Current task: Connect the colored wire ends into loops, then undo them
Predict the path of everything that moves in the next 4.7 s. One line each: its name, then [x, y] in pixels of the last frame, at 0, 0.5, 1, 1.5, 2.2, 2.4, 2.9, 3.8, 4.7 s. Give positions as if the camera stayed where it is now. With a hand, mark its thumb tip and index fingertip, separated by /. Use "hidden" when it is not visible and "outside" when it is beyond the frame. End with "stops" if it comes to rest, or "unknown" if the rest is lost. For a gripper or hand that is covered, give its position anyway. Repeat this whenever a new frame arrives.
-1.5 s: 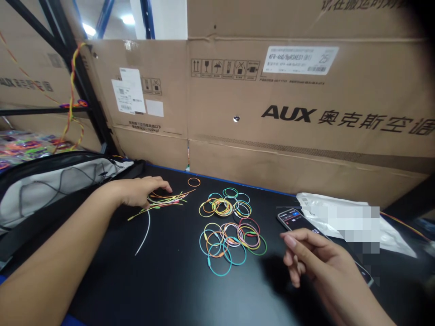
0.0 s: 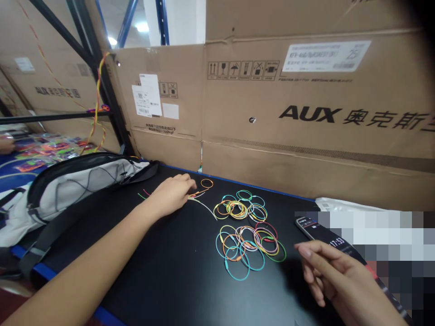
teal wire loop: [237, 263] [239, 259] [260, 243] [264, 255] [270, 277] [268, 258] [201, 201] [207, 211] [207, 211]
teal wire loop: [227, 245] [227, 245] [227, 245] [227, 245] [227, 245] [227, 245] [227, 245] [268, 262] [258, 258]
left hand: [189, 195]/[198, 194] [241, 282]/[239, 277] [256, 251]/[253, 258] [301, 304]/[294, 300] [270, 271]/[266, 271] [258, 235]/[249, 231] [197, 179]/[192, 178] [279, 273]/[278, 270] [263, 246]/[251, 248]
right hand: [299, 244]/[296, 256] [292, 245]/[292, 259] [286, 271]/[283, 256] [278, 292]/[278, 300] [292, 293]/[286, 304] [299, 273]/[297, 280] [289, 257]/[281, 252] [285, 263]/[281, 275] [296, 273]/[287, 271]

